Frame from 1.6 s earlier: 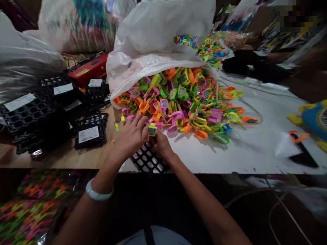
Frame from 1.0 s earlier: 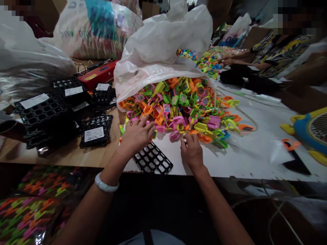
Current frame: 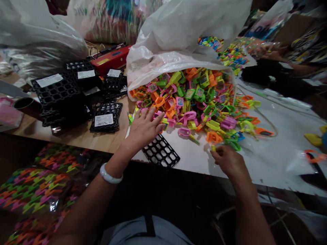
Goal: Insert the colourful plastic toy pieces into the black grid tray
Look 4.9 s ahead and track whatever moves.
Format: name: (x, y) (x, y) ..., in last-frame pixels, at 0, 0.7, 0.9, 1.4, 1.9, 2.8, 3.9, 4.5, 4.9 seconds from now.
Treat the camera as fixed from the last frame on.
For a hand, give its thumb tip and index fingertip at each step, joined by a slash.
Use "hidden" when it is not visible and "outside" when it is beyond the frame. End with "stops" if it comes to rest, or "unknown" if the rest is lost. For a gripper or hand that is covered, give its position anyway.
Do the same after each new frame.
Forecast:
orange plastic toy piece: (214, 137) (156, 143) (155, 147) (146, 146) (148, 145) hidden hidden hidden hidden
pink plastic toy piece: (184, 132) (184, 132) (184, 132) (184, 132) (184, 133) (157, 142) hidden hidden hidden
pink plastic toy piece: hidden hidden hidden hidden hidden hidden (177, 135) (159, 141) hidden
right hand: (210, 149)/(214, 152) (147, 148)/(147, 145) (147, 149)/(145, 146) (144, 148)/(142, 145) (181, 137)/(183, 134) (150, 146)/(148, 142) (162, 141)/(163, 138) (156, 143)/(153, 143) (184, 130)/(177, 125)

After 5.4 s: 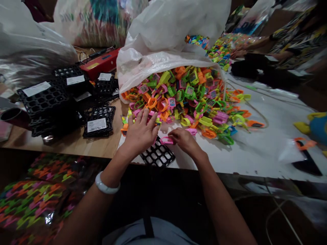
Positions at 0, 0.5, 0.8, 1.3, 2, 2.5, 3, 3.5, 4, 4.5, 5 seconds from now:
pink plastic toy piece: (167, 140) (169, 140) (166, 130) (169, 135) (160, 137) (160, 137) (160, 137) (160, 137) hidden hidden hidden
pink plastic toy piece: (191, 131) (191, 131) (191, 131) (191, 131) (191, 131) (191, 131) (191, 131) (191, 131) (191, 131) (191, 131) (172, 136)
green plastic toy piece: hidden hidden hidden hidden hidden hidden (194, 109) (177, 126) (173, 129) (170, 131) (165, 126)
left hand: (160, 125)/(158, 113) (162, 126)/(158, 113) (162, 126)/(158, 112) (162, 126)/(158, 112) (163, 127)/(158, 113) (161, 127)/(158, 114) (162, 127)/(161, 114) (162, 128)/(162, 116) (168, 130)/(172, 118) (168, 130)/(171, 123) (166, 127)/(167, 118)
right hand: (171, 137)/(169, 138) (175, 141)/(177, 141) (158, 138)/(159, 135) (160, 141)/(158, 139) (187, 118)/(192, 118) (189, 119)/(191, 122) (188, 120)/(189, 119) (163, 135)/(161, 133) (162, 139)/(156, 136) (167, 137)/(166, 133) (176, 141)/(178, 140)

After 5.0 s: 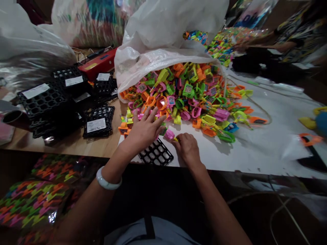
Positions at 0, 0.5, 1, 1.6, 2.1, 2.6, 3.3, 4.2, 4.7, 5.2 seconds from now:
pink plastic toy piece: (169, 135) (160, 147) (154, 148) (145, 147) hidden hidden hidden hidden hidden hidden
yellow plastic toy piece: (177, 120) (177, 120) (177, 120) (177, 120) (171, 129) (166, 140) (153, 146) hidden hidden hidden
lime plastic toy piece: hidden hidden hidden hidden hidden hidden hidden (183, 133) (175, 129) (174, 133)
left hand: (163, 126)/(164, 117) (157, 127)/(158, 117) (156, 126)/(157, 116) (157, 125)/(159, 114) (158, 130)/(155, 116) (156, 129)/(155, 116) (158, 133)/(154, 116) (154, 130)/(155, 118) (146, 129)/(151, 119) unknown
right hand: (174, 140)/(176, 139) (148, 155)/(149, 154) (143, 154)/(143, 153) (163, 141)/(159, 137) (177, 128)/(169, 124) (157, 147)/(158, 143) (149, 149)/(143, 145) (198, 132)/(196, 128) (185, 132)/(182, 126) (184, 133)/(180, 127)

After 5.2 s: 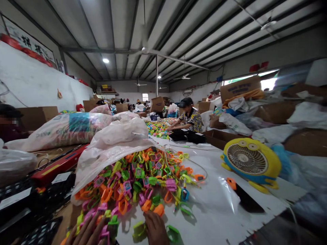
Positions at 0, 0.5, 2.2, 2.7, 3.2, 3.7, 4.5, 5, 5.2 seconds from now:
lime plastic toy piece: (139, 230) (135, 231) outside hidden hidden hidden hidden hidden hidden
orange plastic toy piece: (147, 206) (147, 206) (147, 206) (140, 227) (117, 238) outside hidden hidden hidden
green plastic toy piece: (174, 234) (174, 234) (174, 234) (174, 234) (174, 234) (174, 234) (146, 237) (132, 231) (126, 240)
right hand: (150, 223)/(144, 216) (147, 226)/(144, 228) outside outside/(150, 237) outside outside outside outside outside

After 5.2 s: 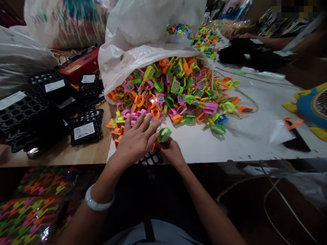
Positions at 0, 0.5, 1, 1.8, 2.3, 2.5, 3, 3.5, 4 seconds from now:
black grid tray: (149, 153) (149, 153) (148, 154) (145, 149) (146, 147) (146, 146) (143, 150) (146, 148) (146, 149)
green plastic toy piece: (165, 135) (160, 141) (155, 143) hidden hidden hidden hidden hidden hidden
green plastic toy piece: (190, 119) (190, 119) (190, 119) (180, 119) (142, 156) (137, 154) (137, 158) (137, 154) (137, 154)
orange plastic toy piece: (177, 118) (177, 118) (177, 118) (177, 118) (177, 118) (177, 118) (177, 118) (170, 122) (174, 128)
left hand: (158, 134)/(162, 121) (159, 135)/(162, 121) (157, 134)/(159, 121) (151, 129)/(149, 115) stops
right hand: (156, 143)/(157, 140) (155, 146)/(152, 143) (154, 146)/(148, 144) (178, 133)/(180, 130) (138, 159)/(136, 155) (137, 156)/(135, 154) (146, 153)/(144, 150) (177, 125)/(178, 117) (165, 139)/(167, 139)

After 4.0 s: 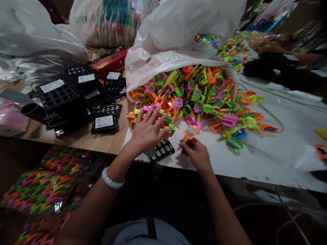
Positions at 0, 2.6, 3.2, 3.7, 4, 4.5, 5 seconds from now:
black grid tray: (159, 148) (181, 147) (162, 148) (159, 151) (159, 151) (162, 149) (163, 148)
orange plastic toy piece: (190, 133) (177, 144) hidden hidden hidden hidden hidden
green plastic toy piece: hidden (189, 141) (189, 138) (173, 142) (171, 142) hidden hidden
blue plastic toy piece: hidden hidden (215, 139) (215, 139) (215, 139) (215, 139) (200, 138)
left hand: (168, 129)/(166, 115) (166, 155)/(176, 136) (165, 134)/(167, 122) (165, 134)/(167, 122) (165, 134)/(167, 122) (174, 131)/(174, 118) (172, 131)/(174, 119)
right hand: (178, 142)/(180, 143) (205, 137)/(196, 133) (178, 144)/(178, 142) (165, 147)/(166, 143) (166, 148)/(163, 146) (175, 145)/(169, 138) (190, 142)/(192, 143)

